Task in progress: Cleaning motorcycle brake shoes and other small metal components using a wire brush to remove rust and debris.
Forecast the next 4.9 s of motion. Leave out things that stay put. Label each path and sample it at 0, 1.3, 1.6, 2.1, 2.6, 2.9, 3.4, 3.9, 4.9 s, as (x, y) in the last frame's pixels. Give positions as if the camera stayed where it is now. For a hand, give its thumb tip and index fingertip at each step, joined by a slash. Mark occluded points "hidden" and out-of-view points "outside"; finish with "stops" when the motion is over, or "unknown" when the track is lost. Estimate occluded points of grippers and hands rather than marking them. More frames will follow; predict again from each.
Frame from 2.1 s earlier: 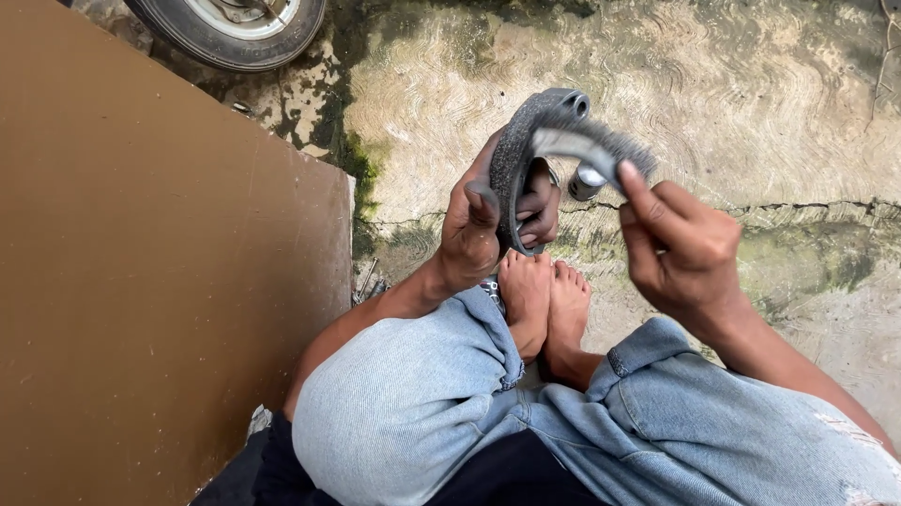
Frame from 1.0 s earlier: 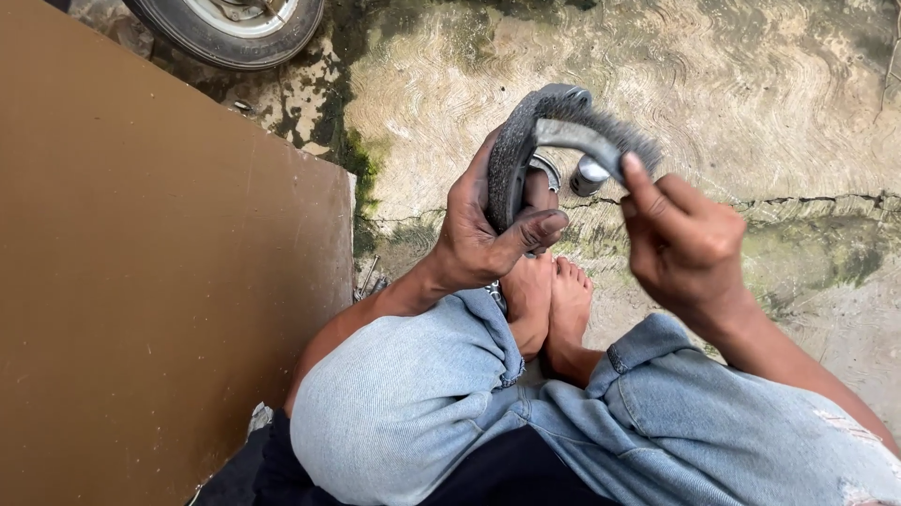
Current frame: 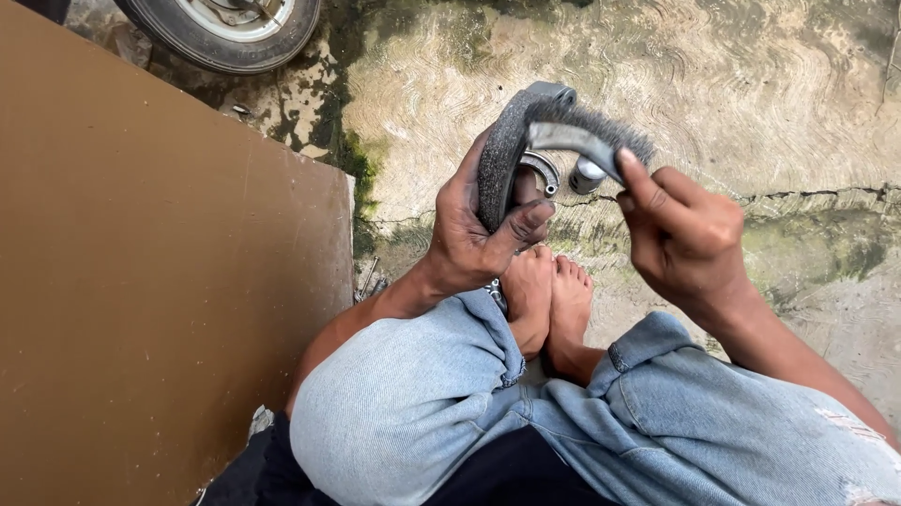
curved brake shoe: (500, 150) (557, 223) (561, 230) (566, 246) (549, 206) (534, 191) (580, 262) (566, 238) (554, 202)
wire brush: (600, 146) (644, 188) (645, 179) (623, 165) (718, 166) (641, 208) (630, 179) (647, 168) (642, 173)
left hand: (549, 214)/(535, 135) (554, 235)/(575, 193) (548, 234)/(575, 214) (557, 241)/(586, 226) (538, 234)/(553, 183) (518, 216)/(535, 170) (566, 251)/(601, 258) (551, 246)/(588, 226) (538, 221)/(569, 182)
right hand: (631, 187)/(613, 156) (677, 243)/(655, 186) (678, 238)/(658, 188) (657, 226)/(639, 178) (732, 243)/(741, 171) (677, 270)/(661, 208) (657, 242)/(653, 184) (671, 232)/(668, 172) (665, 237)/(662, 175)

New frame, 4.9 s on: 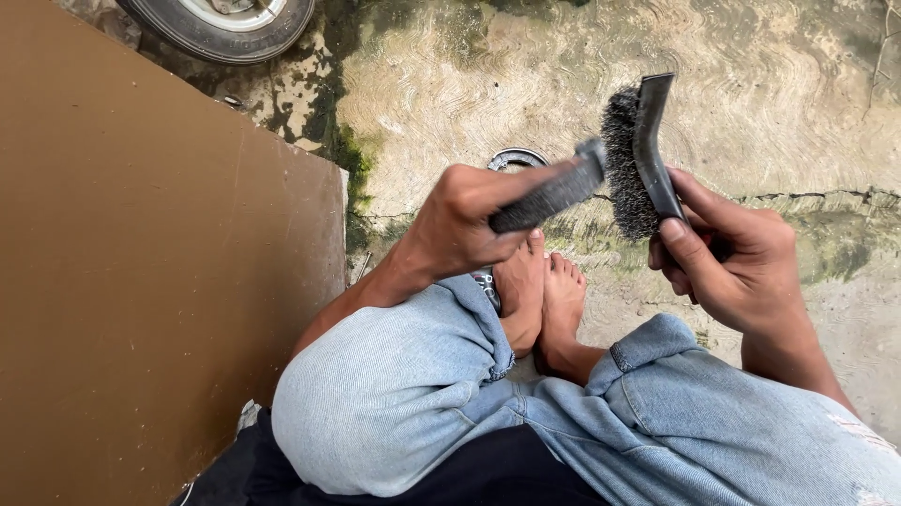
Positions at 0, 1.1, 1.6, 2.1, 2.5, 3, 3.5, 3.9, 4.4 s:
curved brake shoe: (555, 194) (558, 205) (577, 240) (570, 235) (563, 208) (564, 237) (569, 229) (549, 190) (546, 191)
wire brush: (643, 166) (639, 163) (653, 156) (642, 157) (658, 149) (634, 162) (644, 150) (710, 141) (629, 166)
left hand: (538, 213)/(570, 174) (552, 225)/(574, 186) (554, 251)/(600, 222) (548, 245)/(592, 217) (550, 223)/(582, 191) (550, 239)/(586, 227) (557, 238)/(591, 214) (543, 223)/(561, 165) (539, 222)/(561, 163)
right hand: (665, 231)/(664, 168) (663, 231)/(663, 171) (672, 222)/(673, 161) (664, 225)/(663, 167) (669, 218)/(672, 157) (656, 224)/(651, 166) (660, 217)/(665, 155) (713, 216)/(727, 141) (655, 235)/(645, 179)

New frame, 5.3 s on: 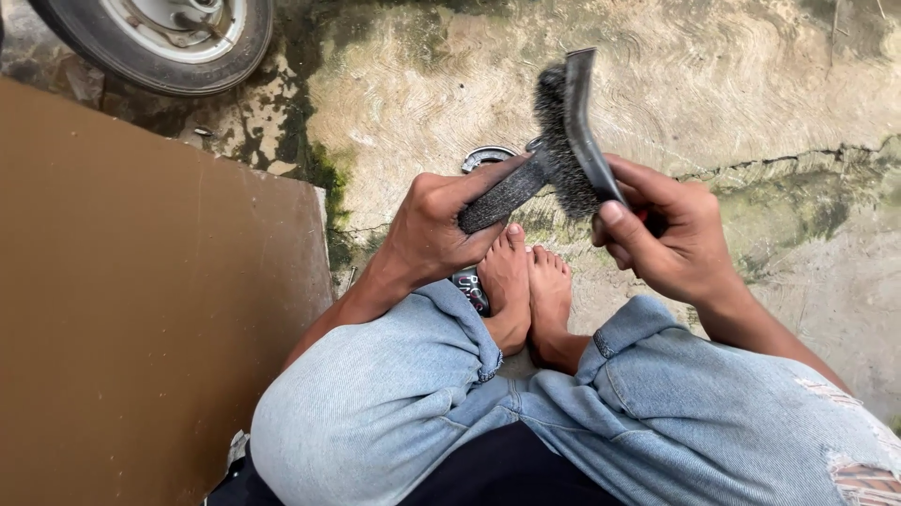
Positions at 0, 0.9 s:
right hand: (602, 211)/(591, 153) (592, 203)/(577, 180)

